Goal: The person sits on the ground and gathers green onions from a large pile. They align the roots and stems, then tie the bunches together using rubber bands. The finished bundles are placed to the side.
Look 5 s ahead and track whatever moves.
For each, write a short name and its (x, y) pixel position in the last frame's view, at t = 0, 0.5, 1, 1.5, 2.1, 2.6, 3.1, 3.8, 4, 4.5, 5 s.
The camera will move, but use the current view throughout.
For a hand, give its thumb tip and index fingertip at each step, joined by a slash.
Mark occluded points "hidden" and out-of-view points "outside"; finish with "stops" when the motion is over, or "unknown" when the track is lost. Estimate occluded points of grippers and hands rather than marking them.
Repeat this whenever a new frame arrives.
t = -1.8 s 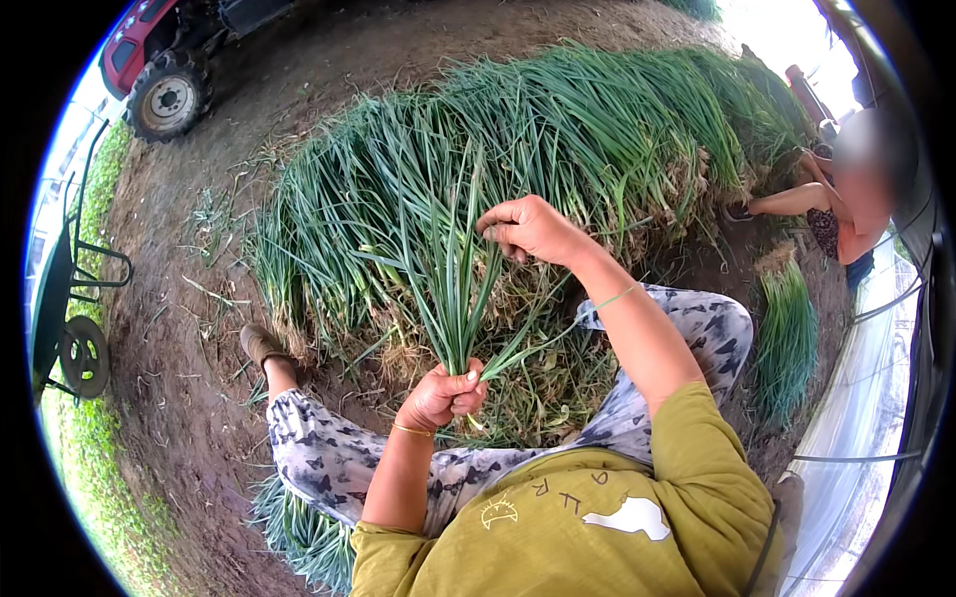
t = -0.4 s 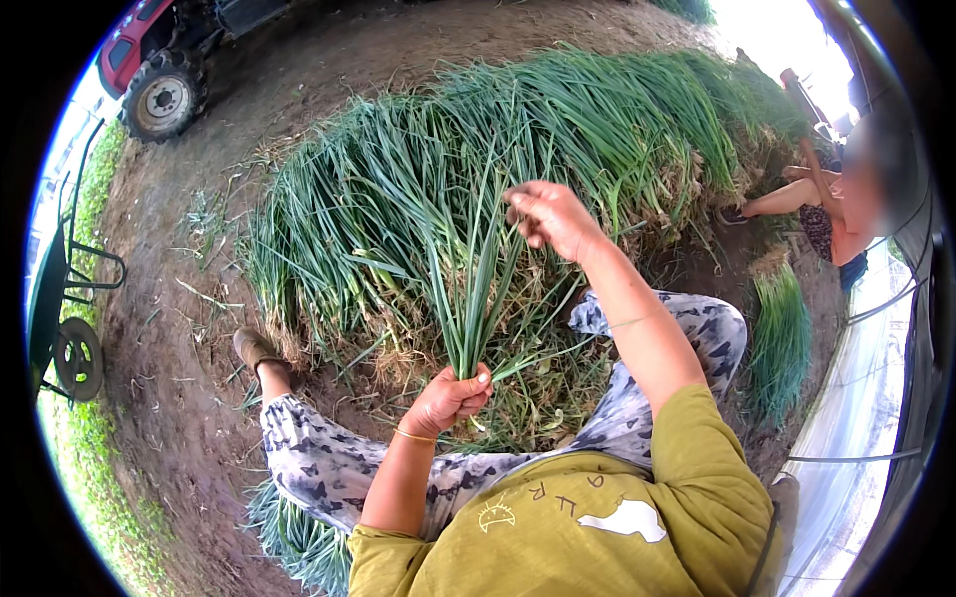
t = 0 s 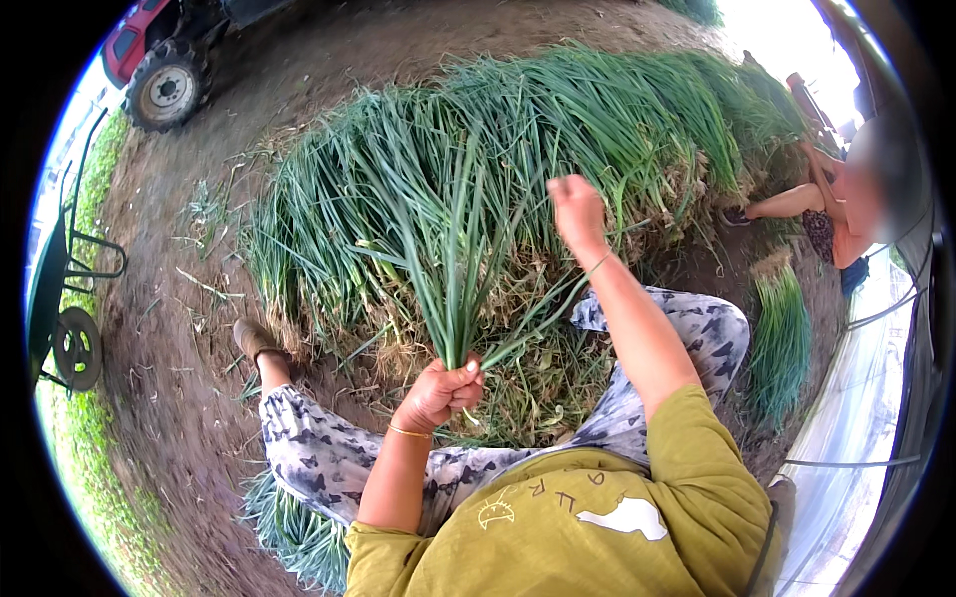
bunch of green onions: (451, 291) (339, 322) (341, 312) (346, 302) (388, 291) (397, 286) (369, 285) (369, 281) (379, 284) (387, 285) (349, 304)
small clump of green onions: hidden (440, 213) (430, 210) (456, 220) (465, 252) (437, 306) (414, 303) (413, 304) (423, 308) (430, 310) hidden
left hand: (474, 362)/(473, 374) (366, 317)/(378, 320) (384, 318)/(398, 324) (393, 308)/(407, 315) (436, 330)/(429, 342) (443, 318)/(437, 332) (406, 299)/(405, 316) (404, 294)/(405, 307) (417, 297)/(417, 309) (426, 300)/(427, 314) (363, 305)/(373, 309)
right hand: (548, 183)/(555, 199) (475, 258)/(483, 256) (465, 249)/(473, 247) (485, 261)/(477, 267) (485, 306)/(485, 310) (456, 339)/(461, 346) (530, 384)/(523, 366) (523, 395)/(520, 379) (480, 343)/(468, 336) (484, 356)/(475, 335) (503, 416)/(501, 404)

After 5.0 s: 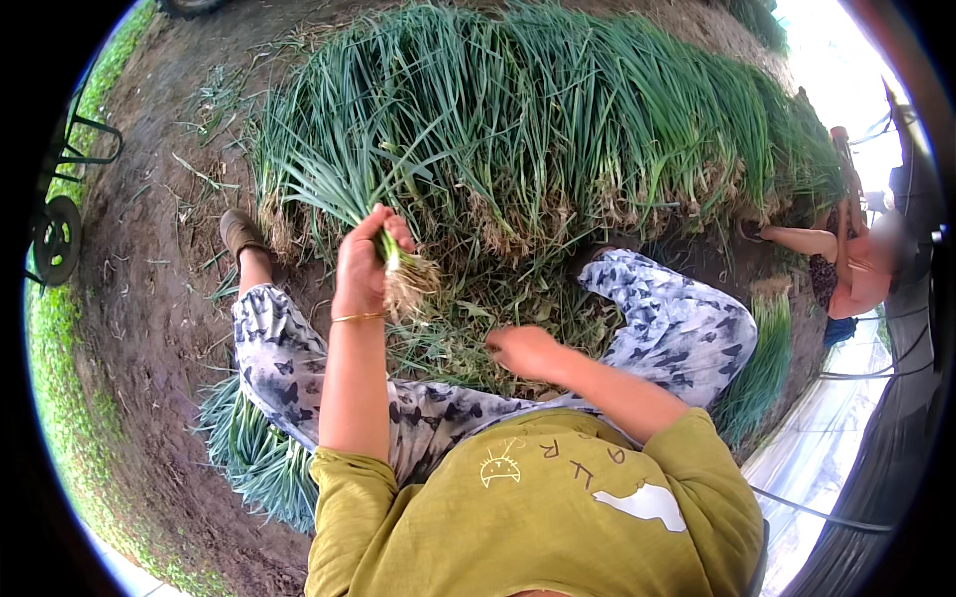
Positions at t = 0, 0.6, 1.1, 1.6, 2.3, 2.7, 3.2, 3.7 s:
bunch of green onions: (363, 201) (385, 227) (415, 208) (383, 208) (238, 229) (271, 241) (335, 219) (408, 200)
thin green onion: hidden (483, 209) (465, 238) (432, 238) hidden hidden hidden hidden
green onion with roots: hidden hidden hidden hidden (471, 158) (468, 120) (495, 155) (453, 224)
left hand: (378, 205)/(388, 212) (436, 235)/(444, 241) (471, 259)/(466, 261) (438, 238)/(432, 244) (257, 212)/(280, 201) (302, 222)/(309, 211) (392, 221)/(394, 229) (459, 251)/(457, 247)
right hand: (496, 359)/(495, 346) (495, 258)/(492, 262) (472, 289)/(485, 301) (541, 281)/(529, 292) (479, 226)/(483, 224) (481, 169)/(483, 176) (518, 229)/(506, 242) (480, 238)/(458, 249)

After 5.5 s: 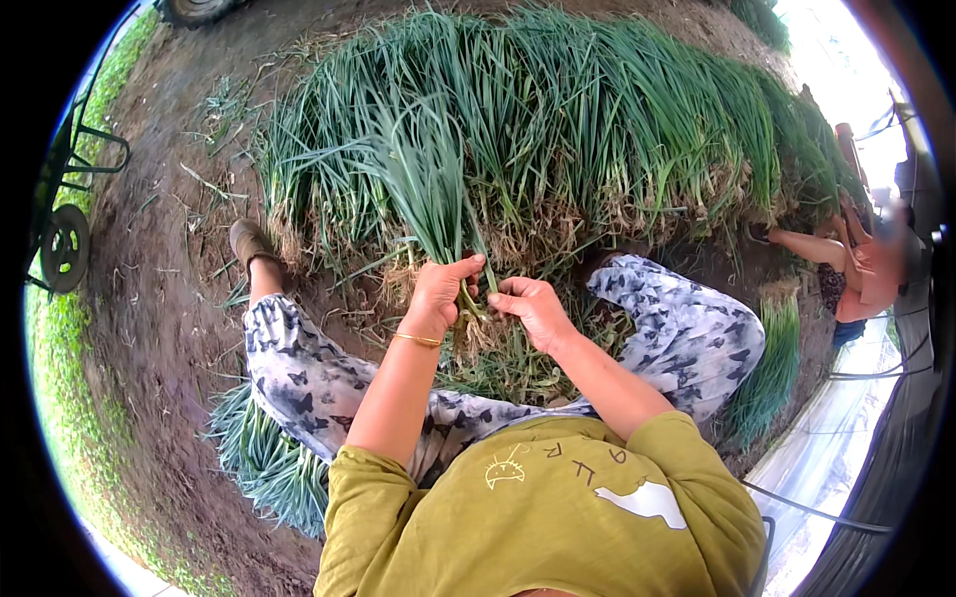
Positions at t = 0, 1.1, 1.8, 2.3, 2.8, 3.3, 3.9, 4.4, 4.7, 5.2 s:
bunch of green onions: (433, 209) (368, 215) (416, 205) (395, 213) (348, 215) (372, 216) (445, 220) (420, 217) (402, 215) (283, 205)
green onion with roots: hidden (497, 172) (456, 242) (445, 245) hidden hidden hidden hidden hidden hidden
green onion with roots: hidden hidden hidden hidden (496, 180) (497, 176) (489, 232) (463, 249) (437, 254) hidden
left hand: (478, 256)/(474, 254) (421, 233)/(423, 234) (462, 255)/(456, 248) (453, 250)/(448, 247) (406, 235)/(396, 228) (414, 228)/(420, 233) (486, 274)/(483, 263) (463, 258)/(465, 255) (435, 250)/(437, 252) (321, 233)/(326, 197)
right hand: (493, 290)/(492, 291) (509, 219)/(515, 215) (508, 299)/(513, 298) (483, 293)/(486, 315) (495, 323)/(506, 316) (503, 237)/(509, 244) (497, 291)/(496, 297) (509, 341)/(505, 290) (488, 340)/(493, 351) (473, 229)/(485, 226)

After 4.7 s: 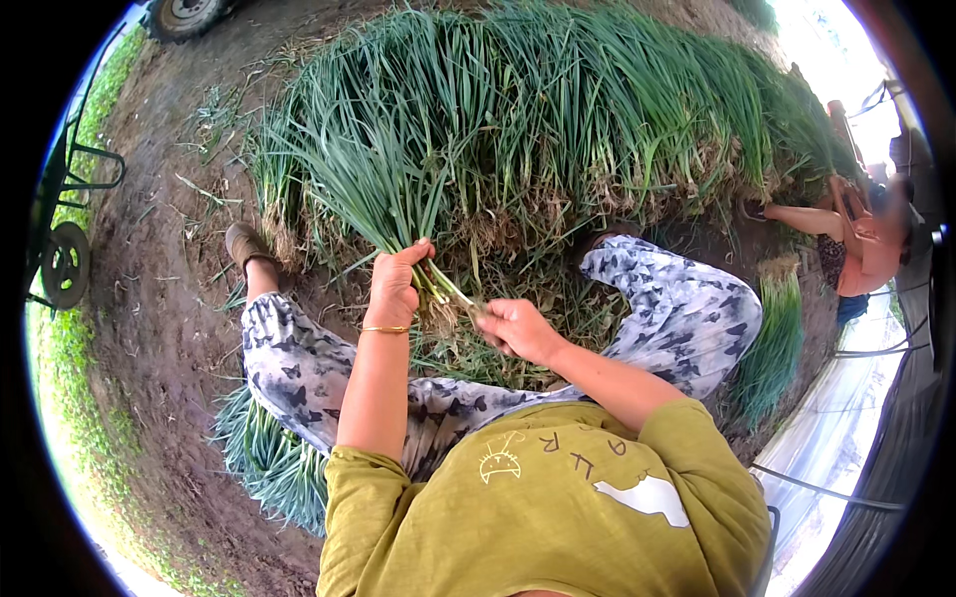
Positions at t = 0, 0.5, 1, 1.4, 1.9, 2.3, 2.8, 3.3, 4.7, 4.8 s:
bunch of green onions: (388, 206) (269, 200) (339, 203) (403, 197) (400, 197) (378, 198) (416, 224) (367, 216) (355, 203) (333, 207)
green onion with roots: hidden (464, 154) (489, 154) (455, 203) (443, 200) (411, 196) hidden hidden hidden hidden
left hand: (422, 238)/(424, 240) (305, 224)/(310, 191) (385, 214)/(386, 205) (457, 246)/(449, 236) (446, 237)/(443, 236) (417, 225)/(419, 228) (449, 260)/(461, 266) (401, 226)/(413, 219) (417, 236)/(416, 213) (377, 224)/(391, 199)
right hand: (478, 324)/(485, 335) (461, 218)/(473, 214) (486, 212)/(476, 223) (465, 276)/(464, 287) (470, 269)/(459, 278) (506, 360)/(500, 345) (453, 203)/(450, 203) (506, 190)/(517, 201) (525, 220)/(534, 212) (519, 201)/(528, 193)

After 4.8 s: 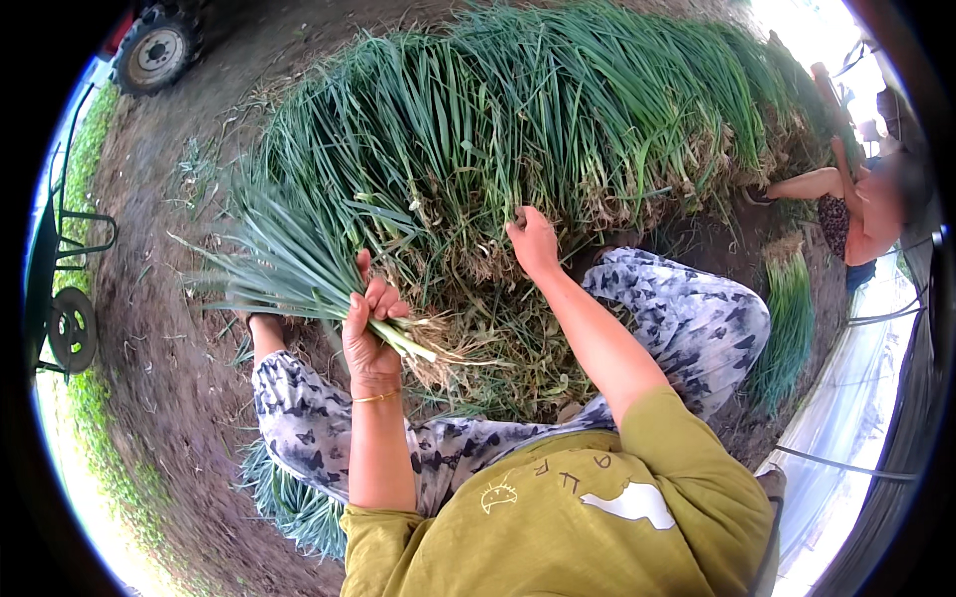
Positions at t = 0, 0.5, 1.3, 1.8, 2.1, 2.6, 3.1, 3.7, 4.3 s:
bunch of green onions: (317, 281) (373, 260) (361, 275) (356, 275) (379, 271) (338, 294) (303, 311) (367, 278) (334, 294)
green onion with roots: (514, 172) (418, 278) (413, 294) (406, 295) hidden hidden hidden hidden hidden
green onion with roots: hidden hidden hidden hidden hidden hidden (406, 187) (403, 293) (383, 306)
left hand: (363, 294)/(375, 261) (442, 285)/(434, 280) (416, 290)/(417, 290) (411, 288)/(411, 290) (435, 296)/(434, 291) (366, 296)/(369, 294) (317, 297)/(326, 303) (412, 310)/(415, 305) (379, 303)/(384, 295)
right hand: (511, 229)/(519, 219) (467, 308)/(478, 302) (491, 311)/(484, 303) (512, 364)/(512, 365) (453, 324)/(457, 311) (512, 328)/(502, 311) (421, 231)/(419, 239) (441, 323)/(438, 332) (465, 352)/(463, 338)

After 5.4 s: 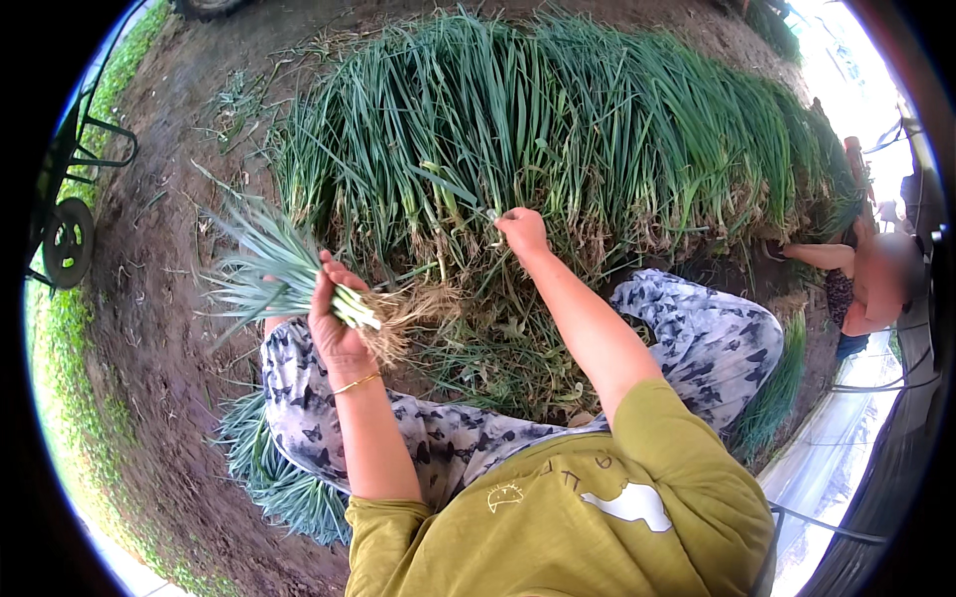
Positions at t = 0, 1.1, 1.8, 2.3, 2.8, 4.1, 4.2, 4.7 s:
bunch of green onions: (296, 281) (382, 253) (399, 290) (379, 292) (422, 270) (358, 283) (327, 286) (420, 280)
green onion with roots: (488, 176) (436, 266) hidden hidden hidden hidden hidden hidden
thin green onion: hidden hidden hidden (513, 224) (463, 280) hidden hidden hidden
left hand: (315, 272)/(328, 251) (442, 270)/(440, 265) (432, 322)/(439, 315) (421, 295)/(427, 291) (482, 301)/(475, 295) (408, 294)/(398, 295) (386, 289)/(379, 294) (478, 307)/(479, 301)
right hand: (499, 221)/(505, 221) (551, 311)/(553, 292) (545, 245)/(538, 250) (516, 276)/(517, 278) (497, 319)/(497, 320) (512, 303)/(511, 293) (496, 287)/(497, 285) (505, 325)/(506, 327)

